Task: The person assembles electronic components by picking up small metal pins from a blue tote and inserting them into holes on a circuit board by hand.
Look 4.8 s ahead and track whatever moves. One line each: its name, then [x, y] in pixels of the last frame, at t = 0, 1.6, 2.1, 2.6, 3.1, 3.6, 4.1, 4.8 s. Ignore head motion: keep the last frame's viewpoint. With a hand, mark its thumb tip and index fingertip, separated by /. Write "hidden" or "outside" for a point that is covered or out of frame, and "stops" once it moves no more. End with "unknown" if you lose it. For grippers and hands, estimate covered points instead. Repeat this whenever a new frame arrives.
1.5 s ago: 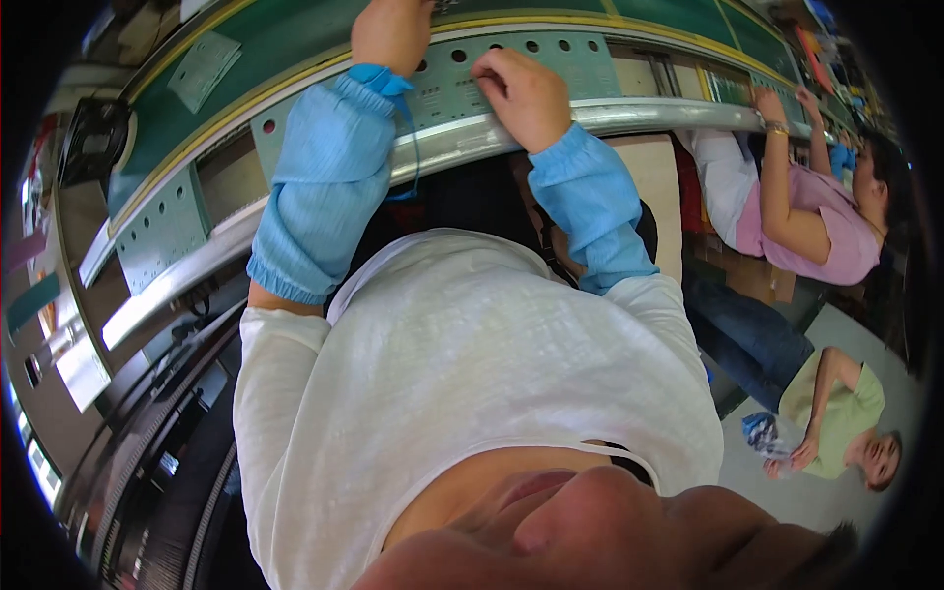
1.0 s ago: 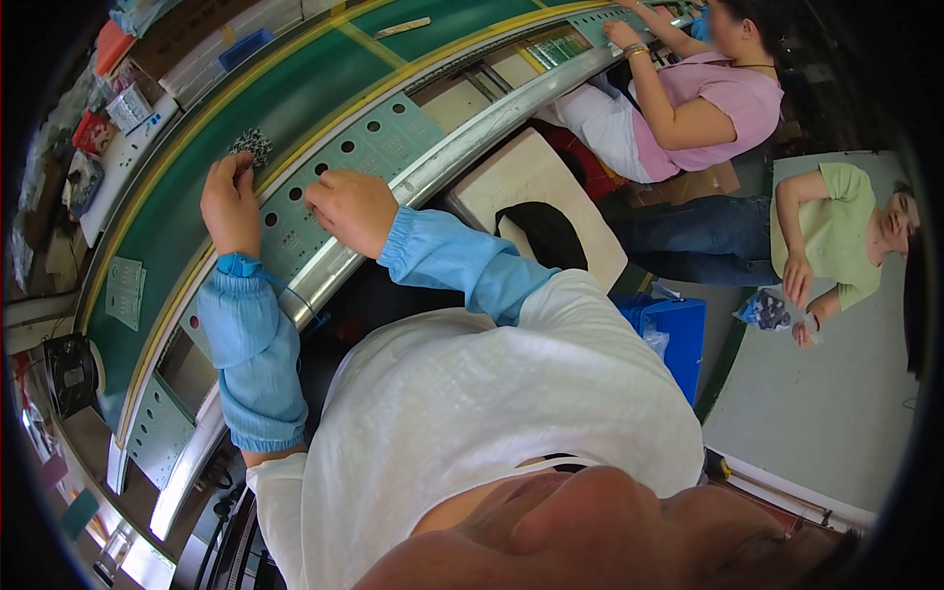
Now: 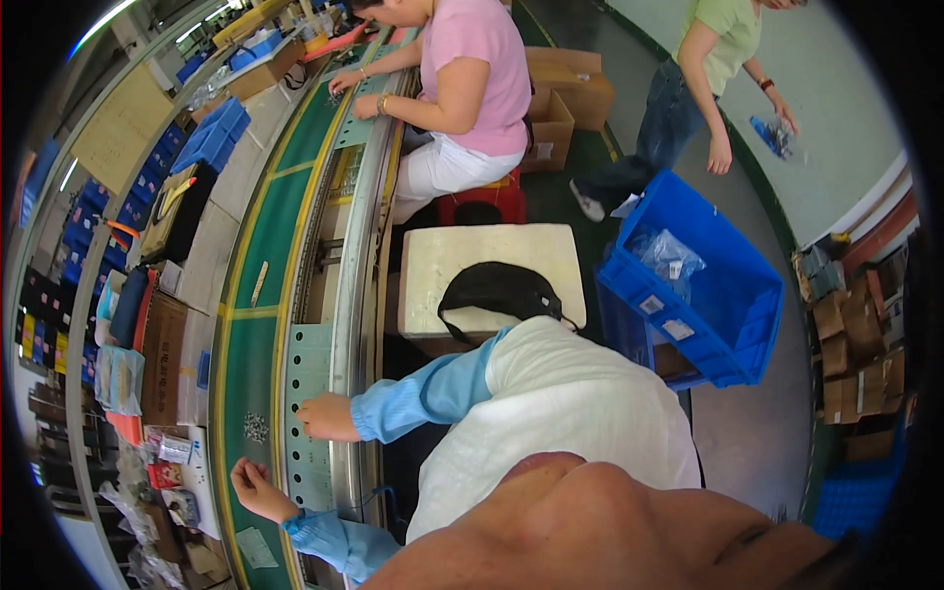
left hand: [246, 463]/[246, 457] [266, 488]/[268, 489] [257, 479]/[260, 480] [288, 515]/[282, 511] [283, 483]/[284, 483] [302, 473]/[300, 475] [313, 464]/[309, 466] [316, 474]/[308, 467]
right hand: [318, 432]/[314, 429] [289, 341]/[280, 342] [576, 290]/[583, 281] [498, 106]/[497, 100] [310, 396]/[294, 399] [316, 416]/[302, 419] stops

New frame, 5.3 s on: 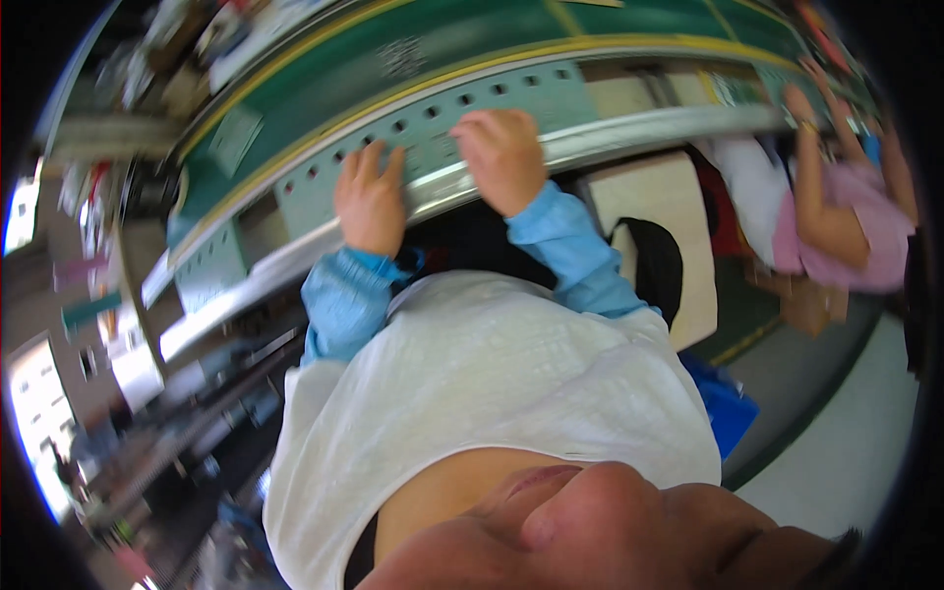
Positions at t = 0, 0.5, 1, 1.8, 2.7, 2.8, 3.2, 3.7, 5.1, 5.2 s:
green five-hole circuit board: [507, 109] [507, 109] [507, 109] [680, 78] [702, 73] stops
green five-hole circuit board: [345, 177] [345, 177] [350, 177] [571, 90] [623, 78] stops
green five-hole circuit board: [209, 267] [209, 267] [209, 267] [209, 267] [241, 252] [248, 247] [315, 202] [411, 142] [486, 114] [486, 114]
green five-hole circuit board: hidden hidden hidden hidden [191, 296] [191, 296] [210, 279] [276, 222] [318, 184] [318, 184]
left hand: [389, 182]/[396, 153] [327, 174]/[327, 147] [211, 258]/[190, 263] [195, 271]/[181, 281] [232, 252]/[208, 260] [234, 258]/[212, 263] [241, 262]/[219, 260] [292, 246]/[268, 229] [376, 59]/[382, 43] [378, 61]/[385, 46]
right hand: [464, 142]/[459, 138] [419, 189]/[413, 177] [340, 260]/[319, 217] [563, 127]/[566, 107] [275, 232]/[281, 225] [289, 219]/[294, 214] [382, 161]/[378, 161] [463, 116]/[456, 112] [419, 43]/[419, 39] [420, 44]/[422, 39]

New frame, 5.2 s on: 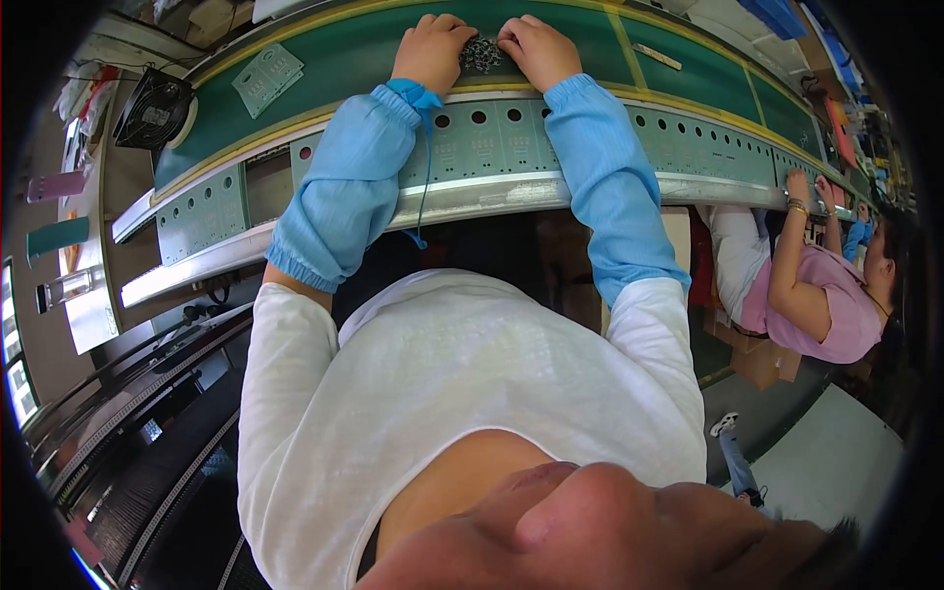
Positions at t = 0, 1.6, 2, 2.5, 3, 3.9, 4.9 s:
left hand: [458, 45]/[470, 33] [450, 55]/[448, 52] [450, 57]/[451, 54] [454, 48]/[459, 43] [443, 37]/[443, 35] [433, 132]/[434, 131] [455, 138]/[449, 138]
right hand: [501, 43]/[504, 39] [484, 148]/[481, 139] [479, 150]/[479, 145] [497, 152]/[486, 141] [493, 148]/[483, 134] [478, 146]/[479, 142] [484, 138]/[479, 134]

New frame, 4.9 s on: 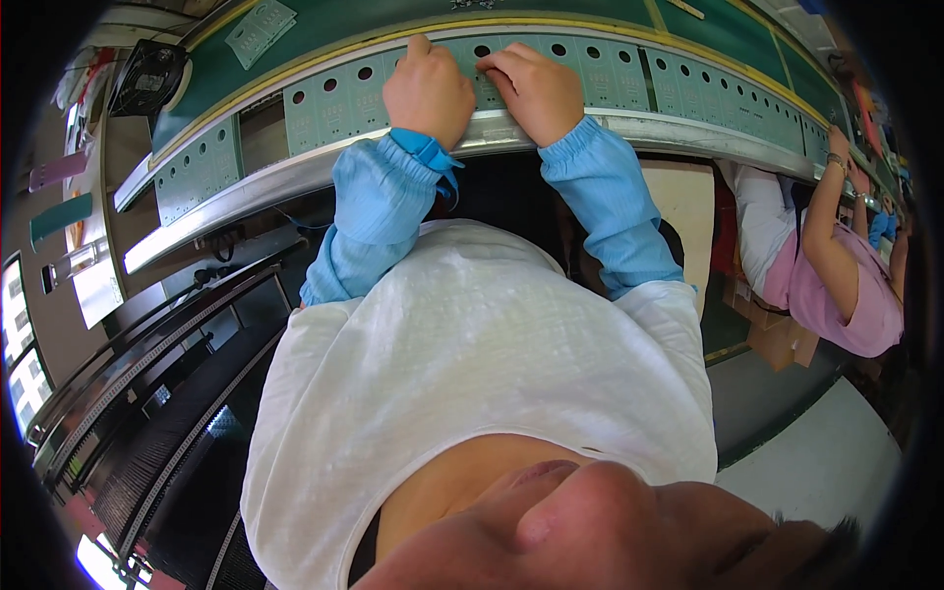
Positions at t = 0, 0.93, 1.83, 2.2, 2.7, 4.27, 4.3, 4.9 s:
left hand: [456, 73]/[449, 74] [430, 106]/[458, 80] [442, 94]/[449, 75] [442, 95]/[450, 77] [458, 4]/[453, 1] outside stops
right hand: [487, 72]/[481, 68] [486, 81]/[481, 74] [491, 80]/[490, 76] [507, 92]/[483, 77] [522, 46]/[512, 34] [495, 77]/[490, 69] stops

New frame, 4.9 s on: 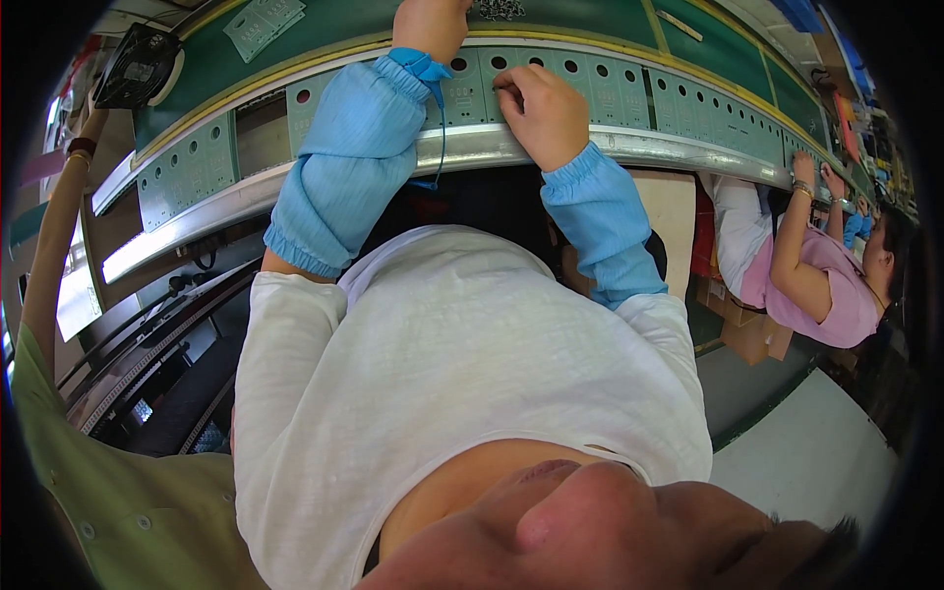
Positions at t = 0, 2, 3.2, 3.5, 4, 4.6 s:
left hand: outside [460, 88]/[456, 84] [438, 117]/[463, 87] [449, 116]/[466, 89] [434, 117]/[464, 84] [438, 120]/[465, 86]
right hand: [503, 94]/[501, 85] [502, 95]/[501, 88] [526, 86]/[522, 80] [507, 89]/[504, 81] stops

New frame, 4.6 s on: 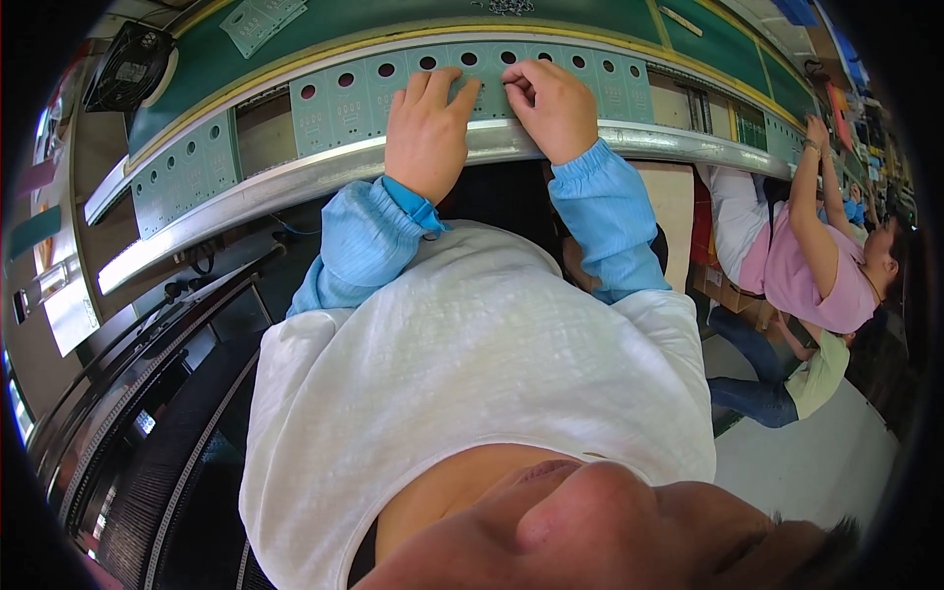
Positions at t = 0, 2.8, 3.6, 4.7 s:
left hand: [448, 115]/[475, 81] outside outside outside
right hand: [511, 89]/[509, 81] [520, 5]/[525, 1] [556, 77]/[553, 66] [552, 90]/[550, 83]

